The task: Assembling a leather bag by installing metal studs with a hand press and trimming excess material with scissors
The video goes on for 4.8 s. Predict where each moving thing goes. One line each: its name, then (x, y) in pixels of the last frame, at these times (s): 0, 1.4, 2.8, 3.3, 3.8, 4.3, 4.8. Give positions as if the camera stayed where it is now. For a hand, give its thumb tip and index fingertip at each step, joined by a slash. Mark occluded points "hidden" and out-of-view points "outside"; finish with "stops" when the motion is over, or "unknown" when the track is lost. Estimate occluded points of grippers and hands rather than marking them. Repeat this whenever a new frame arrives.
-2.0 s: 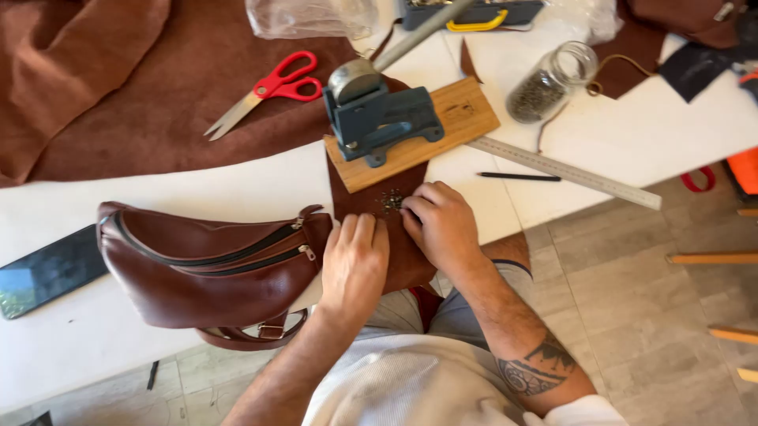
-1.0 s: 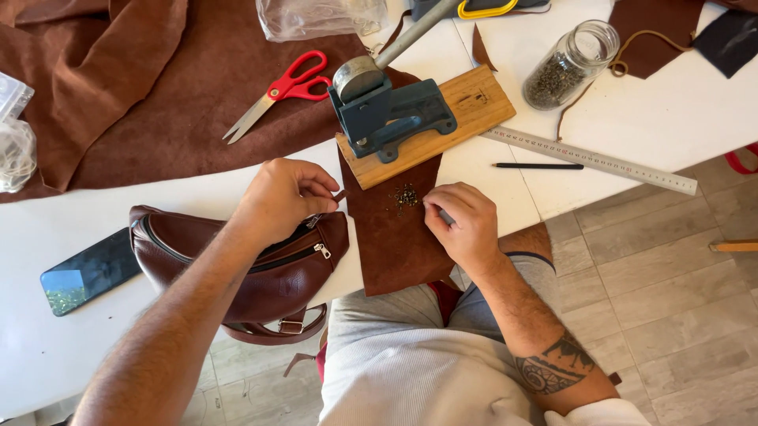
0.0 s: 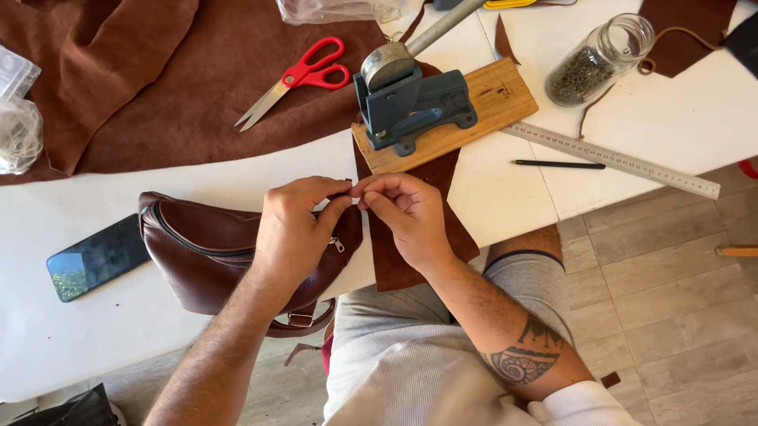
right hand: (364, 196)/(364, 192) (347, 192)/(350, 200) (349, 191)/(351, 189) (358, 196)/(360, 196) stops

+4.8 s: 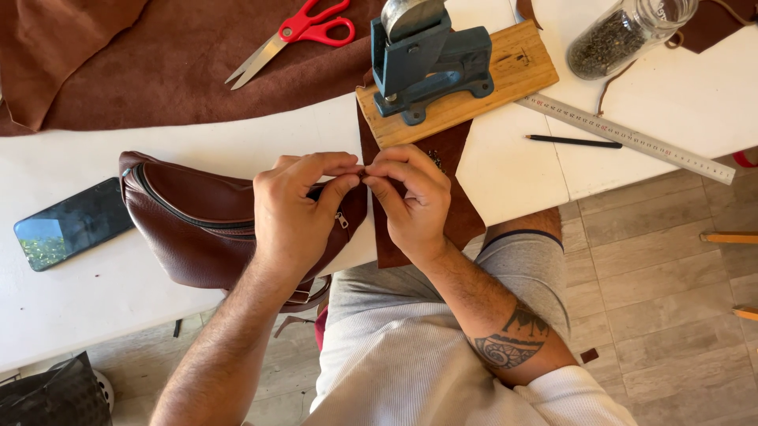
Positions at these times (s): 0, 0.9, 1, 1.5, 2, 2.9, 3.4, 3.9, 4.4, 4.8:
brown leather zipper pull tab: (361, 172) (363, 172) (360, 172) (367, 178) (370, 177) (374, 189) (371, 180) stops
left hand: (356, 172)/(356, 164) (354, 172)/(354, 164) (355, 170)/(355, 164) (362, 174)/(360, 177) (364, 171)/(366, 171) (366, 194)/(375, 172) (361, 186)/(368, 171) (357, 182)/(352, 183) (355, 181)/(343, 189) (357, 176)/(344, 187)
right hand: (365, 169)/(365, 168) (362, 172)/(364, 155) (362, 172)/(359, 161) (369, 173)/(371, 173) (369, 172)/(371, 171) (398, 171)/(395, 181) (440, 168)/(439, 167) (411, 179)/(409, 175) (408, 178)/(408, 173) (374, 166)/(375, 177)

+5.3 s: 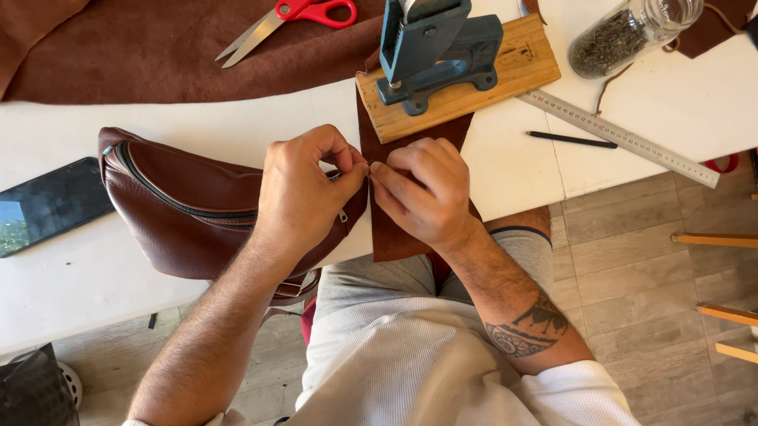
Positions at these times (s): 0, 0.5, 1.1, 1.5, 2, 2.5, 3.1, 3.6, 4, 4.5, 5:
brown leather zipper pull tab: (368, 168) (370, 168) (373, 172) (372, 175) (365, 167) (356, 150) (346, 147) (331, 141) (329, 143) (329, 142) (338, 145)
left hand: (356, 161)/(342, 175) (358, 164)/(349, 177) (366, 165)/(345, 182) (367, 170)/(347, 187) (351, 175)/(339, 177) (343, 158)/(339, 164) (340, 155)/(340, 156) (326, 151)/(320, 140) (322, 152)/(317, 144) (318, 151)/(312, 147) (329, 153)/(319, 152)
right hand: (373, 166)/(373, 171) (372, 171)/(376, 167) (367, 173)/(372, 166) (369, 172)/(377, 171) (411, 135)/(408, 131) (429, 168)/(430, 171) (419, 167)/(424, 165) (424, 165)/(430, 167) (430, 163)/(435, 160) (423, 169)/(430, 169) (367, 175)/(376, 165)

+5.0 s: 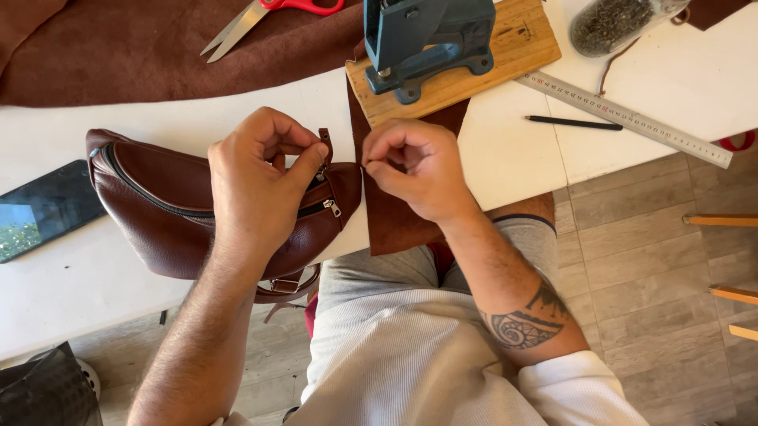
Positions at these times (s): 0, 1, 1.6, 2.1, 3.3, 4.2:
brown leather zipper pull tab: (326, 141) (329, 143) (331, 145) (338, 146) (338, 149) (337, 157)
left hand: (317, 149)/(305, 149) (320, 151)/(305, 157) (325, 153)/(310, 159) (319, 148)/(317, 153) (320, 150)/(322, 160) (328, 153)/(321, 152)
right hand: (358, 170)/(367, 160) (329, 151)/(336, 146) (329, 158)/(338, 135) (336, 156)/(345, 137) (332, 153)/(341, 148) (330, 161)/(337, 153)

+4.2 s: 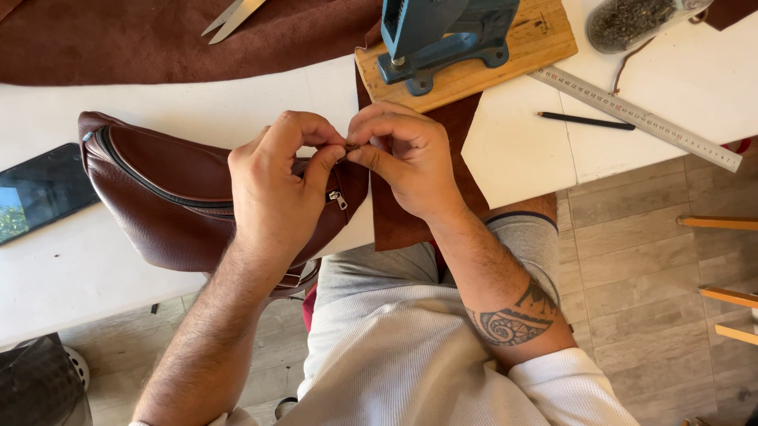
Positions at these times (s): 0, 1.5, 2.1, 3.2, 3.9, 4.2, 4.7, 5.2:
brown leather zipper pull tab: (348, 148) (360, 169) (345, 171) (348, 179) (349, 188) (349, 186) (348, 188) (348, 192)
left hand: (339, 143)/(333, 142) (354, 157)/(360, 165) (352, 173)/(351, 193) (348, 201)/(346, 214) (344, 202)/(342, 212) (342, 198)/(340, 211) (339, 191)/(340, 207) (330, 178)/(334, 200)
right hand: (341, 151)/(348, 143) (359, 166)/(357, 165) (456, 143)/(455, 140) (345, 187)/(353, 184) (348, 189)/(353, 189) (345, 181)/(349, 183) (345, 186)/(348, 188) (349, 186)/(349, 189)

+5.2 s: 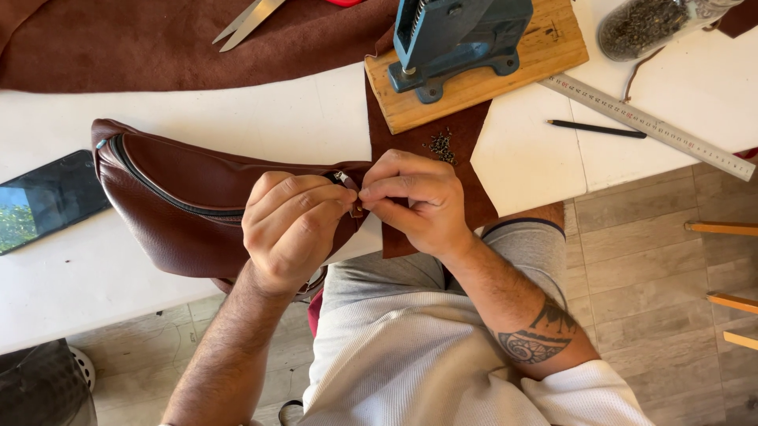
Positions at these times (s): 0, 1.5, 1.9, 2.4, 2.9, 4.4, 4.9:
brown leather zipper pull tab: (358, 204) (362, 205) (367, 168) (368, 135) (364, 137) (362, 171) (370, 179)
left hand: (340, 190)/(344, 212) (349, 189)/(354, 207) (357, 153)/(365, 165) (359, 149)/(367, 129) (353, 146)/(361, 128) (337, 169)/(349, 83) (340, 170)/(356, 128)
right hand: (358, 197)/(359, 199) (358, 203)/(358, 199) (469, 141)/(465, 139) (454, 131)/(456, 130) (389, 165)/(397, 163) (361, 159)/(363, 160) (371, 166)/(370, 163)

